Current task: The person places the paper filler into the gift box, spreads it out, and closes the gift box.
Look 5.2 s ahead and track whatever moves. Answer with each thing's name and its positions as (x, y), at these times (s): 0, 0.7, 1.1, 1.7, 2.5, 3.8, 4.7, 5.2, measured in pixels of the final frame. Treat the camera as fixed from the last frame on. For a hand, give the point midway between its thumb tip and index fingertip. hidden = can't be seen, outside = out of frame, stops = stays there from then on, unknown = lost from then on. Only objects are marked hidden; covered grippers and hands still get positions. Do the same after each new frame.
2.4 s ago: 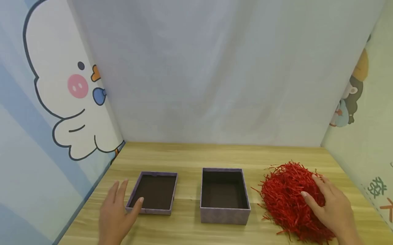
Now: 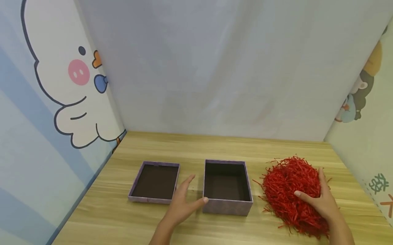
bunch of red shredded paper: (295, 187) (295, 187) (294, 186) (294, 186) (298, 181) (308, 154) (277, 138) (252, 138)
left hand: (199, 182) (210, 179) unknown
right hand: (301, 175) (293, 180) (290, 182) (291, 181) (301, 178) (306, 157) (275, 142) (251, 139)

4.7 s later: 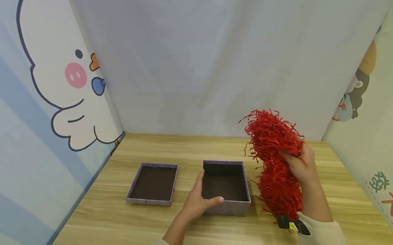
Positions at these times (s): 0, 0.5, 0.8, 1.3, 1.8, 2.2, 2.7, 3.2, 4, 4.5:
bunch of red shredded paper: (273, 138) (247, 139) (240, 139) (234, 144) (223, 167) (215, 174) (216, 181) (218, 182) (217, 189) (220, 185)
right hand: (271, 142) (248, 140) (241, 138) (236, 144) (224, 162) (213, 168) (216, 181) (215, 168) (208, 176) (210, 166)

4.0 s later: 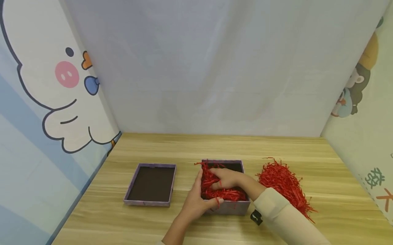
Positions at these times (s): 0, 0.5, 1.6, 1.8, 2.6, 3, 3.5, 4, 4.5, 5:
bunch of red shredded paper: (216, 189) (219, 184) (219, 187) (220, 186) (217, 179) (214, 179) (215, 181) (214, 175) (222, 186) (221, 187)
right hand: (207, 175) (208, 166) (205, 169) (212, 168) (215, 191) (213, 195) (213, 183) (202, 190) (209, 169) (202, 169)

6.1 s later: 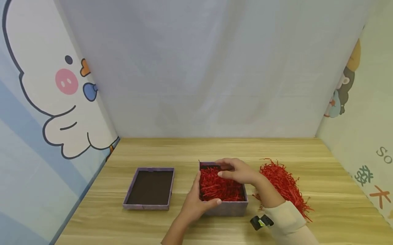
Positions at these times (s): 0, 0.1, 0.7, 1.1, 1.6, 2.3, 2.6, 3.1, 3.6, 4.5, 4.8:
bunch of red shredded paper: (283, 186) (283, 186) (283, 186) (283, 186) (283, 186) (275, 191) (276, 194) (279, 190) (286, 179) (270, 162) (256, 160)
right hand: (213, 165) (216, 164) (244, 165) (257, 168) (266, 173) (262, 183) (267, 182) (273, 178) (279, 168) (263, 149) (251, 148)

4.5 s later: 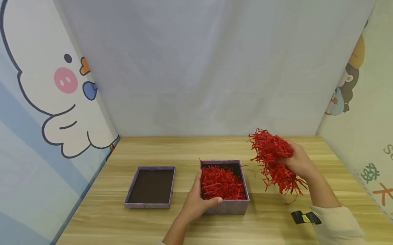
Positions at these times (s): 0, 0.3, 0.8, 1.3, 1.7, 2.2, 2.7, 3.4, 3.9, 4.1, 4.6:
bunch of red shredded paper: (274, 159) (261, 157) (240, 157) (220, 163) (216, 173) (214, 177) (217, 176) (216, 182) (216, 182) (216, 181) (217, 185)
right hand: (265, 147) (252, 147) (232, 147) (216, 155) (212, 168) (209, 172) (213, 166) (206, 170) (207, 167) (208, 166) (201, 168)

